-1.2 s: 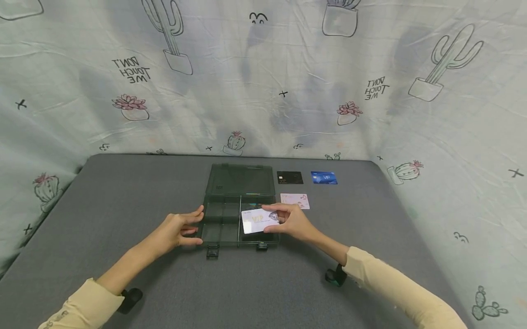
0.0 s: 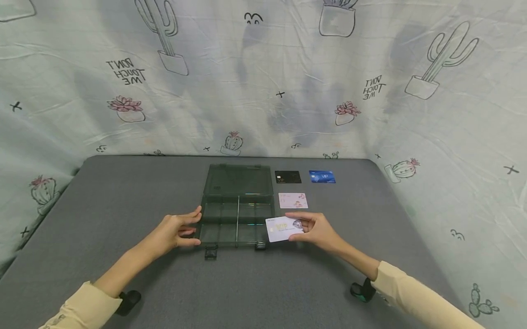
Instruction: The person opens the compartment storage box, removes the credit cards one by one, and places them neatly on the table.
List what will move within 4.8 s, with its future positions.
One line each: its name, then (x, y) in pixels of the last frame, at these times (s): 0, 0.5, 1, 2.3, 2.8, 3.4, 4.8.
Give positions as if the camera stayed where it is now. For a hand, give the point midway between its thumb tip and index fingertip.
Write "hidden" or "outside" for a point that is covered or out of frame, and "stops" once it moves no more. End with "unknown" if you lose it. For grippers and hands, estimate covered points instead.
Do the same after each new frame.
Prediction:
pale lavender credit card: (285, 228) (299, 229) (314, 220) (327, 199) (331, 196) stops
right hand: (285, 230) (300, 231) (314, 222) (328, 201) (332, 197) stops

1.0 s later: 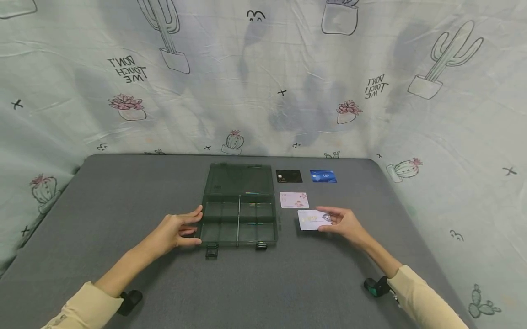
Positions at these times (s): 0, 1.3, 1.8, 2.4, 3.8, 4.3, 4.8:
pale lavender credit card: (315, 219) (328, 199) (332, 196) stops
right hand: (316, 221) (330, 200) (334, 197) stops

